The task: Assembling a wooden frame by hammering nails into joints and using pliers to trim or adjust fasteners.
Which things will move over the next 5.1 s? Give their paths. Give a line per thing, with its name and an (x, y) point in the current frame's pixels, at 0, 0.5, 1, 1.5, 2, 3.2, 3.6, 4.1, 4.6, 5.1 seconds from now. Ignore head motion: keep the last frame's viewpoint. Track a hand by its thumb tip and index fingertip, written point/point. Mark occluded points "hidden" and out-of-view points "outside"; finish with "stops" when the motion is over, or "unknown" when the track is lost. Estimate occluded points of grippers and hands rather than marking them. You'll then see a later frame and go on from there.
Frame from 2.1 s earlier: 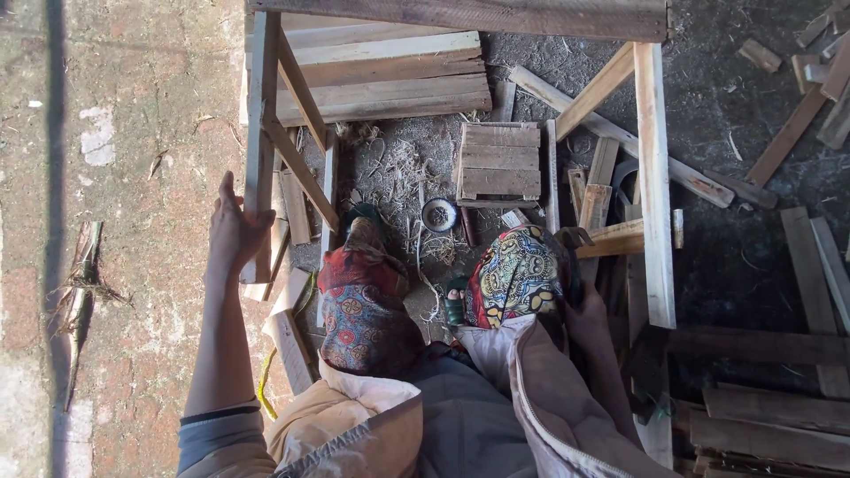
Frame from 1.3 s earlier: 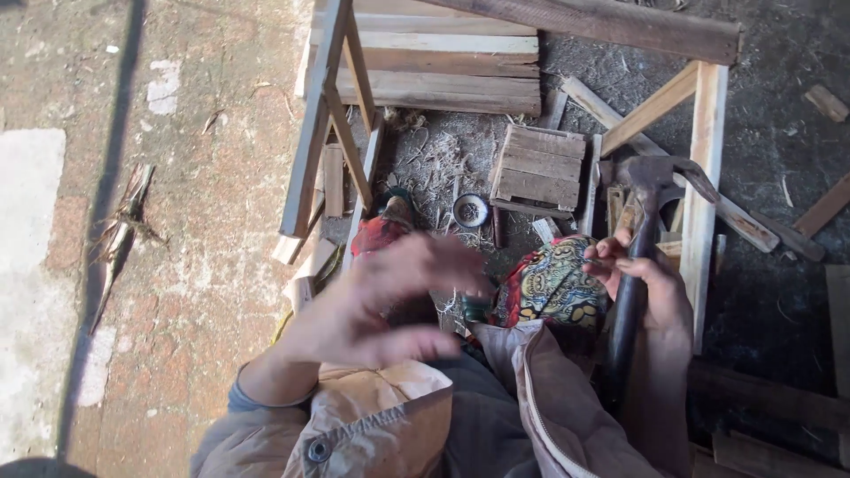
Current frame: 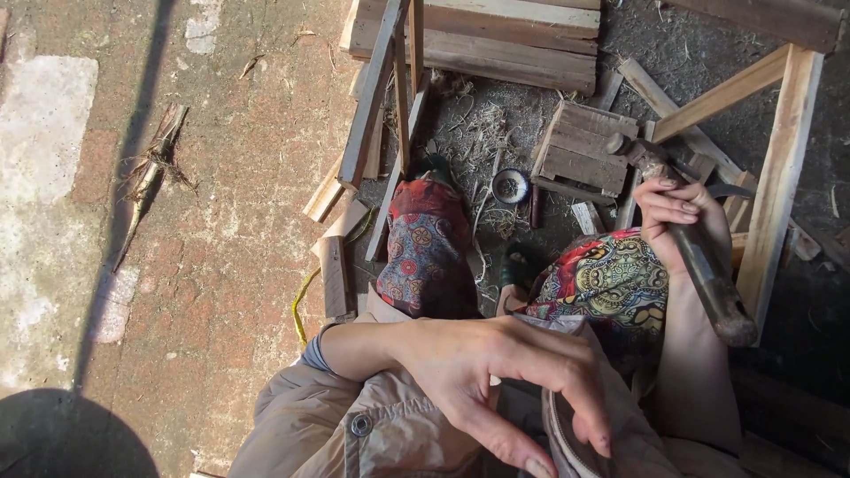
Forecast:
claw hammer with dark handle: (681, 232) (667, 235) (668, 208) (659, 195) (656, 190) (657, 183) (661, 184) (660, 180) (660, 187) (647, 208)
left hand: (545, 469)/(593, 444) (490, 110)/(492, 93) (501, 181)/(507, 185) (512, 190)/(516, 189) (509, 186)/(512, 189) (515, 184)/(521, 184) (516, 177)/(522, 181) (510, 186)/(512, 185) (555, 136)/(568, 131) (545, 123)/(557, 119)
right hand: (680, 196)/(663, 175) (660, 187)/(650, 179) (675, 185)/(653, 170) (666, 192)/(644, 181) (661, 190)/(636, 179) (666, 188)/(641, 178) (671, 190)/(644, 181) (668, 187)/(644, 178) (661, 167)/(643, 151) (647, 158)/(631, 142)

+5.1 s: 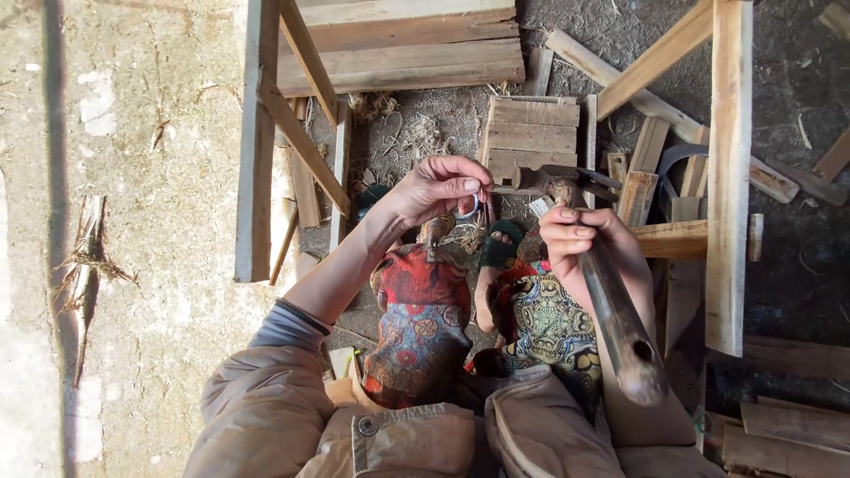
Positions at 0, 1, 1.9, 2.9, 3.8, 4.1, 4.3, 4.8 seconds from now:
claw hammer with dark handle: (598, 272) (659, 304) (787, 143) (722, 177) (723, 176) (722, 177) (726, 176) (814, 88)
small metal nail: (483, 194) (575, 214) (570, 184) outside (758, 4) (759, 5) (754, 5) (744, 8)
left hand: (474, 184)/(484, 177) (551, 199)/(557, 185) (567, 178)/(563, 175) (751, 1)/outside (739, 10)/(749, 3) (738, 11)/(747, 4) (737, 10)/(741, 6) (727, 16)/(734, 9)
right hand: (584, 216)/(565, 199) (646, 242)/(634, 236) (795, 107)/(822, 95) (723, 154)/(736, 146) (722, 157)/(732, 152) (721, 155)/(732, 146) (723, 154)/(734, 148) (814, 36)/(819, 34)

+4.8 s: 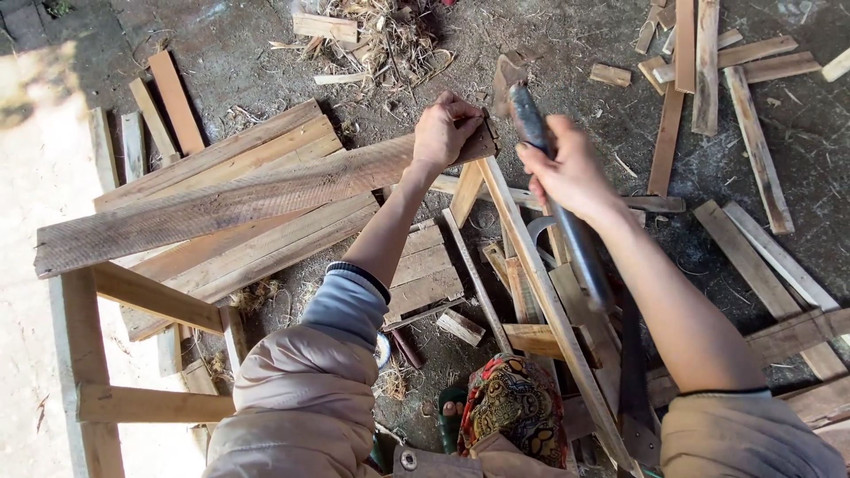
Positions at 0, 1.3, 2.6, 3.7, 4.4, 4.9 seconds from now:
claw hammer with dark handle: (551, 179) (525, 173) (531, 170) (550, 181) (526, 175) (534, 161)
left hand: (477, 122)/(479, 115) (476, 124)/(477, 116) (475, 125)/(473, 121) (463, 131)/(469, 108) (473, 161)/(442, 110) (472, 160)/(443, 109)
right hand: (523, 146)/(530, 138) (500, 141)/(508, 129) (508, 137)/(509, 127) (525, 159)/(524, 133) (502, 143)/(520, 78) (511, 137)/(535, 62)

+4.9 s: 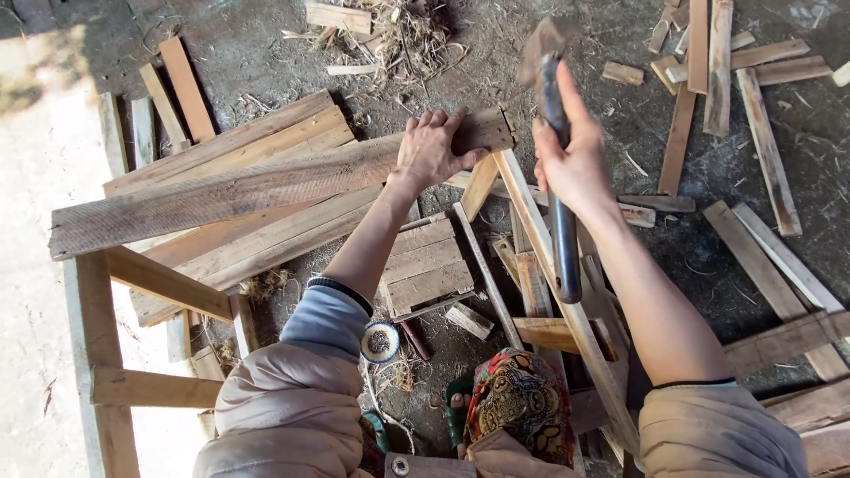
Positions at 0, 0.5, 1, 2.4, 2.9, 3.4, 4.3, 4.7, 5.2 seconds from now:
claw hammer with dark handle: (558, 159) (558, 157) (540, 171) (537, 183) (544, 174) (554, 185) (563, 180) (582, 190) (564, 178)
right hand: (535, 135)/(565, 61) (531, 138)/(559, 66) (519, 142)/(546, 74) (519, 147)/(539, 99) (521, 145)/(547, 91) (529, 155)/(544, 99) (536, 154)/(547, 98) (550, 162)/(565, 104) (537, 157)/(554, 91)

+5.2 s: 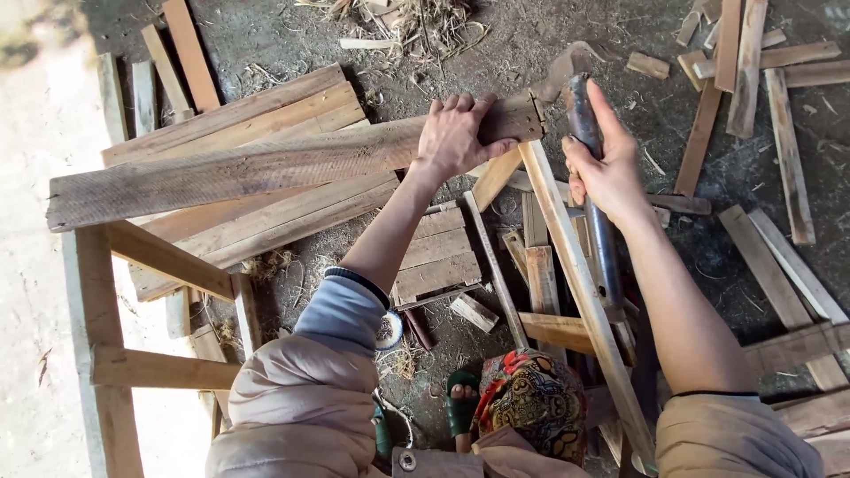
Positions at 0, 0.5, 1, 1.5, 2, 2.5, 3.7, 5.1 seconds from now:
claw hammer with dark handle: (594, 173) (613, 156) (596, 150) (568, 179) (583, 175) (589, 166) (574, 164) (593, 177)
right hand: (565, 149)/(590, 78) (586, 124)/(625, 43) (569, 131)/(609, 58) (546, 150)/(570, 77) (557, 142)/(579, 76) (560, 133)/(585, 62) (541, 150)/(544, 98) (566, 147)/(592, 79)

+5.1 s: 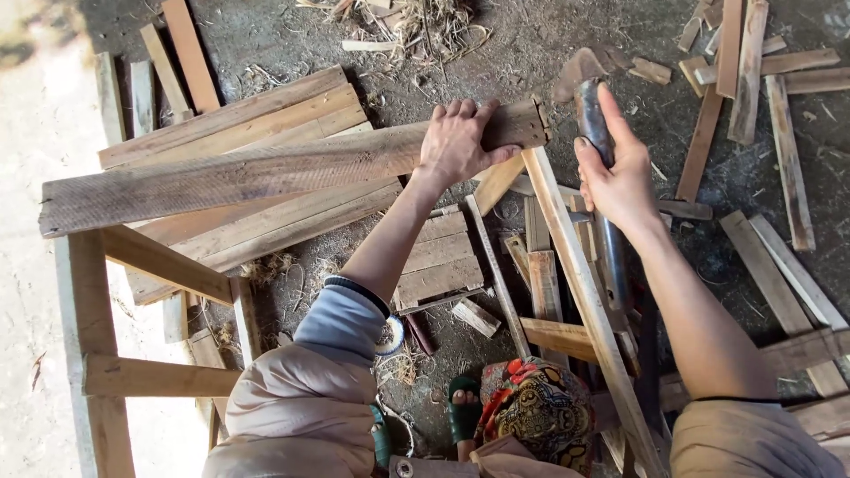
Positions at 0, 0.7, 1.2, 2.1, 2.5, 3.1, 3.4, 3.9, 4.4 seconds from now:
claw hammer with dark handle: (603, 183) (598, 180) (604, 170) (583, 196) (599, 184) (647, 208) (690, 312) (690, 394) (668, 410)
left hand: (522, 154)/(491, 93) (521, 154)/(488, 95) (518, 158)/(488, 97) (510, 159)/(494, 105) (497, 152)/(493, 102) (521, 162)/(496, 91) (469, 173)/(470, 85) (414, 167)/(397, 112) (383, 209)/(360, 147)
right hand: (575, 152)/(602, 82) (568, 153)/(592, 78) (570, 146)/(595, 72) (550, 187)/(541, 136) (559, 175)/(527, 146) (618, 182)/(617, 162) (664, 282)/(669, 246) (675, 359)/(685, 331) (657, 379)/(672, 348)

